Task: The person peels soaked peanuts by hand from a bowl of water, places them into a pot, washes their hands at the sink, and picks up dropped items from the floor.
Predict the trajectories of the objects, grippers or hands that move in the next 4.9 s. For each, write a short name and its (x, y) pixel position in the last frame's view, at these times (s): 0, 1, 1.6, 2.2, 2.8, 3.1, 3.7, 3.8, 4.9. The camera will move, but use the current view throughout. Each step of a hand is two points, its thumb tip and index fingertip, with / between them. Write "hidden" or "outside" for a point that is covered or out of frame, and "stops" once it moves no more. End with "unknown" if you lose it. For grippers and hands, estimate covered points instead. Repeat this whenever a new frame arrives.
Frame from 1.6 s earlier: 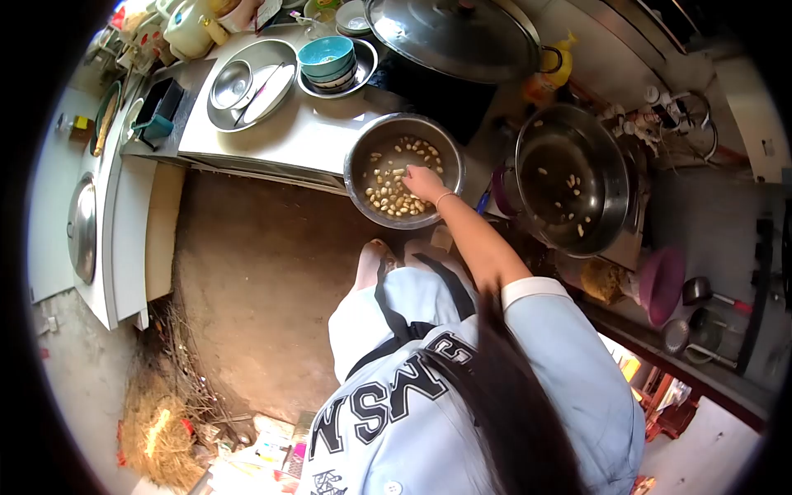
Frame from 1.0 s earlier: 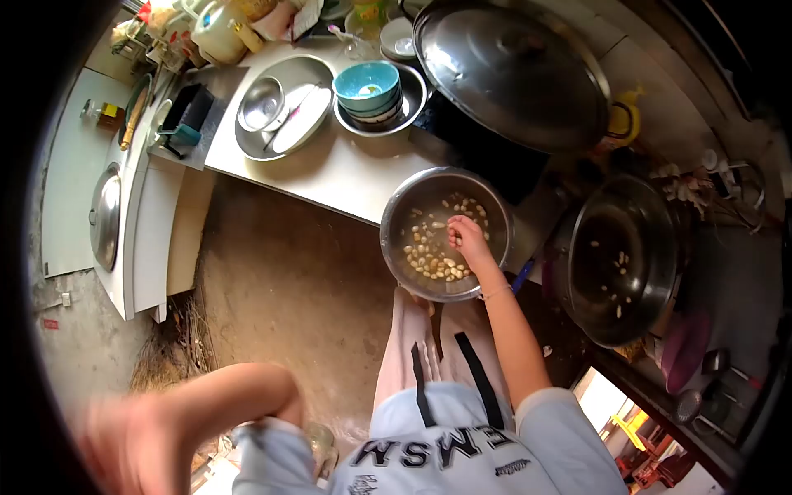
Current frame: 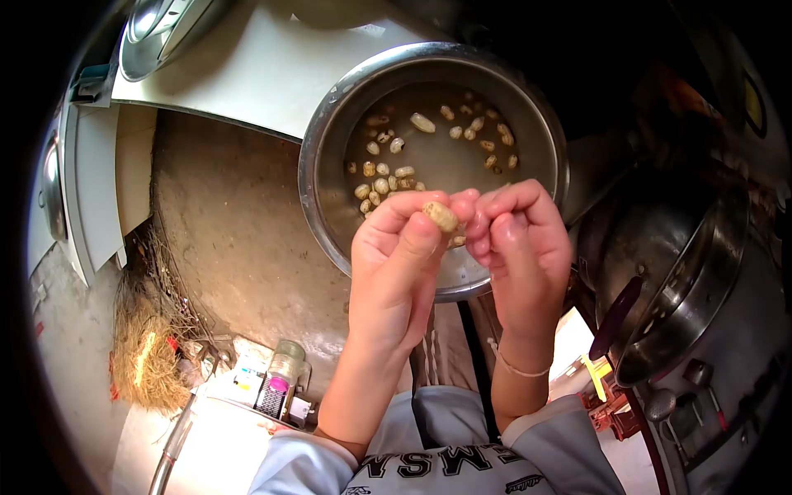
tan speckled peanut: (439, 217) (411, 213) (419, 203) (417, 210) (417, 195) (414, 205) hidden hidden hidden
left hand: (424, 221)/(436, 192) (394, 218)/(401, 194) (418, 216)/(416, 176) (387, 188)/(423, 193) (384, 173)/(418, 183) (379, 174)/(427, 194) (432, 162)/(450, 151) (451, 156)/(447, 154) (482, 264)/(469, 245)
right hand: (500, 221)/(492, 212) (426, 188)/(428, 228) (422, 197)/(424, 222) (423, 214)/(421, 227) (421, 199)/(424, 216) (410, 216)/(427, 229) (500, 172)/(512, 183) (519, 173)/(528, 184) (479, 199)/(470, 194)

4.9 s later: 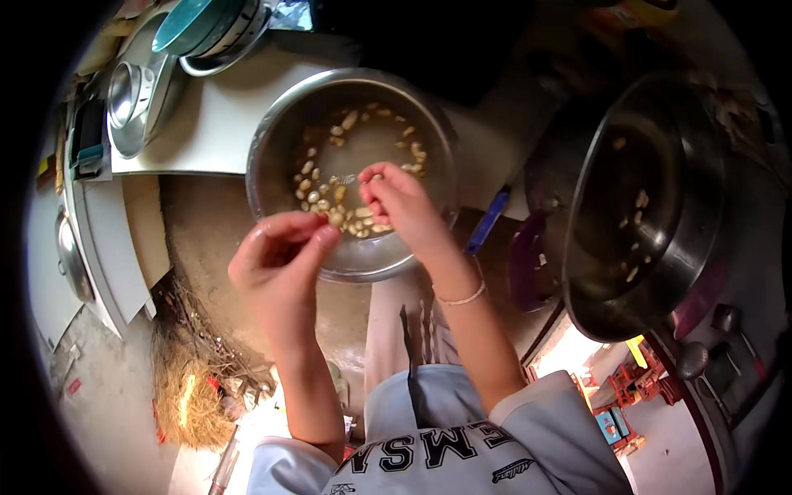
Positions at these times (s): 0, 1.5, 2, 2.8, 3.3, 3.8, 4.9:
tan speckled peanut: hidden (333, 253) (318, 267) (318, 264) (259, 273) (252, 279) (283, 272)
small greenish peanut: hidden hidden (362, 274) (330, 273) (313, 272) (302, 271) (302, 275)
left hand: (328, 228)/(310, 216) (334, 264)/(328, 237) (309, 285)/(296, 246) (311, 271)/(303, 245) (250, 284)/(253, 243) (254, 302)/(243, 259) (292, 298)/(268, 263)
right hand: (371, 183)/(362, 182) (342, 259)/(345, 250) (314, 283)/(320, 243) (323, 270)/(328, 219) (321, 280)/(312, 232) (289, 298)/(318, 230) (284, 307)/(323, 260)

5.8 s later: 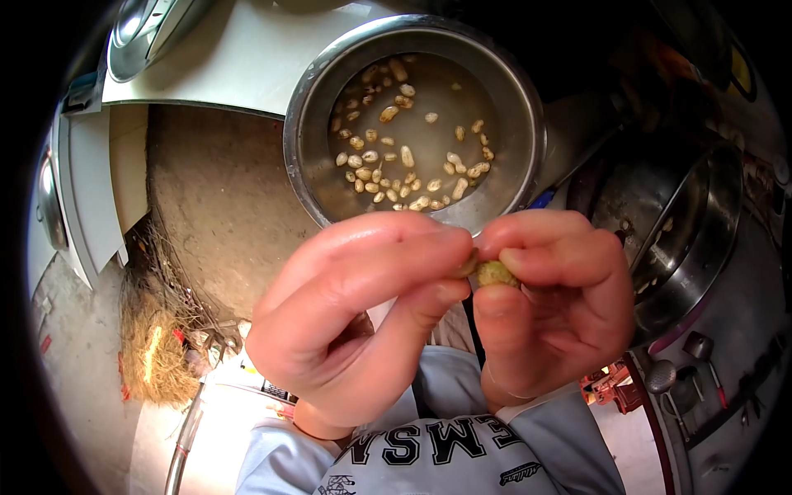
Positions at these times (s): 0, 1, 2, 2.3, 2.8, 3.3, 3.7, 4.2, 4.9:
tan speckled peanut: (467, 264) (439, 273) (438, 124) hidden hidden hidden hidden hidden hidden
small greenish peanut: (496, 275) (477, 288) hidden hidden hidden hidden hidden hidden hidden
left hand: (467, 288)/(439, 249) (443, 291)/(416, 247) (438, 129)/(438, 116) (418, 90)/(435, 101) (369, 143)/(363, 129) (241, 258)/(244, 260) (263, 332)/(270, 339) (586, 463)/(606, 455) unknown
right hand: (470, 307)/(517, 266) (471, 331)/(497, 273) (463, 163)/(474, 159) (448, 175)/(461, 157) (447, 154)/(443, 155) (434, 184)/(429, 191) (397, 236)/(396, 241) (408, 252)/(400, 255) unknown

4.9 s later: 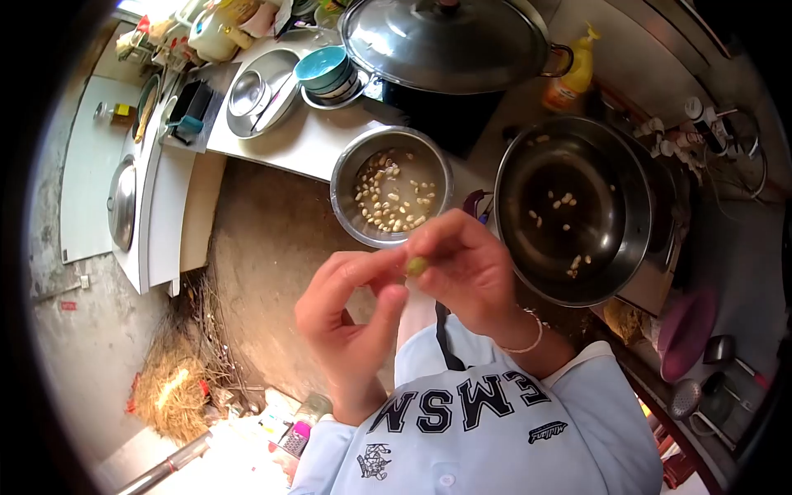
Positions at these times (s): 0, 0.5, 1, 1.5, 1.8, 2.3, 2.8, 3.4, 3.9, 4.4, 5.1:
small greenish peanut: (416, 265) (332, 333) hidden hidden hidden hidden hidden hidden hidden hidden hidden
small round pale peanut: hidden (390, 293) (383, 275) (366, 289) (320, 238) hidden hidden (408, 176) (386, 180) (377, 167) hidden
long tan peanut: hidden hidden hidden hidden hidden hidden (388, 165) (388, 165) (388, 165) (384, 173) (377, 190)
left hand: (392, 277)/(383, 252) (326, 328)/(326, 315) (436, 458)/(448, 445) (456, 462)/(486, 464) (335, 335)/(339, 331) (301, 232)/(305, 227) (329, 204)/(335, 203) (360, 190)/(367, 190) (358, 186)/(365, 184) (360, 188)/(367, 186) (339, 173)/(346, 164)
right hand: (423, 270)/(414, 238) (381, 321)/(374, 286) (399, 280)/(373, 255) (393, 313)/(341, 259) (321, 259)/(315, 223) (350, 183)/(347, 184) (391, 178)/(394, 179) (399, 178)/(401, 177) (386, 183)/(388, 178) (377, 171)/(385, 170) (356, 165)/(341, 183)

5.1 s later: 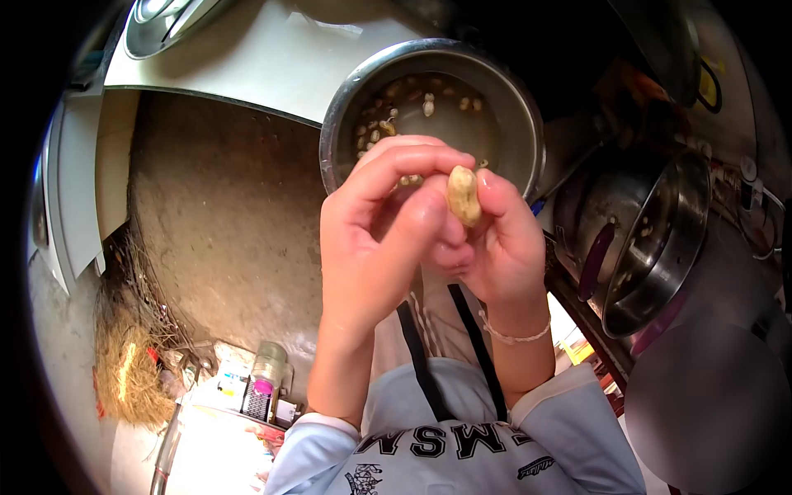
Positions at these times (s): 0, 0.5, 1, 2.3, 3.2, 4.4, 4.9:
small round pale peanut: hidden hidden hidden hidden (470, 201) (441, 226) (453, 225)
long tan peanut: (463, 196) (435, 179) (436, 190) (418, 205) (419, 223) (433, 240) (438, 241)
left hand: (437, 192)/(455, 162) (407, 164)/(407, 145) (428, 184)/(412, 140) (403, 201)/(395, 169) (380, 228)/(380, 185) (400, 238)/(394, 194) (384, 224)/(415, 186)
right hand: (486, 174)/(446, 229) (449, 190)/(404, 163) (455, 180)/(409, 160) (434, 193)/(413, 176) (470, 206)/(459, 168) (442, 247)/(450, 220) (451, 241)/(467, 214)

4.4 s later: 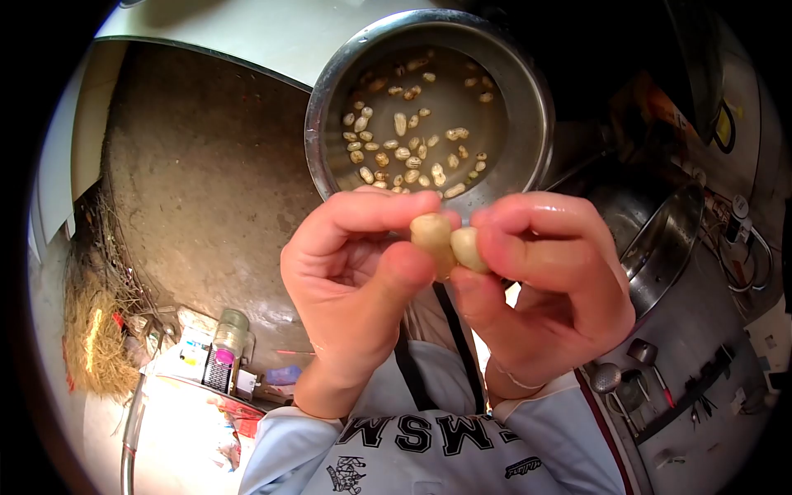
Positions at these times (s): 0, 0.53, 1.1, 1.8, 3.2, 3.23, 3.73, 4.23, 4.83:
small round pale peanut: (469, 247) (485, 250) (509, 285) (500, 253) (635, 305) (632, 327) hidden hidden hidden
long tan peanut: (433, 243) (450, 244) (473, 247) (460, 242) (599, 302) (605, 327) hidden hidden hidden
left hand: (419, 263)/(412, 197) (405, 247)/(438, 188) (456, 253)/(449, 187) (432, 212)/(427, 208) (622, 261)/(603, 244) (650, 303)/(619, 244) (460, 338)/(460, 291) (482, 254)/(481, 240) (460, 303)/(461, 294)
right hand: (461, 269)/(487, 247) (476, 266)/(509, 242) (499, 288)/(526, 266) (485, 256)/(508, 232) (633, 324)/(629, 249) (636, 347)/(629, 269) (536, 362)/(528, 373) (649, 278)/(642, 276) (705, 209)/(704, 204)

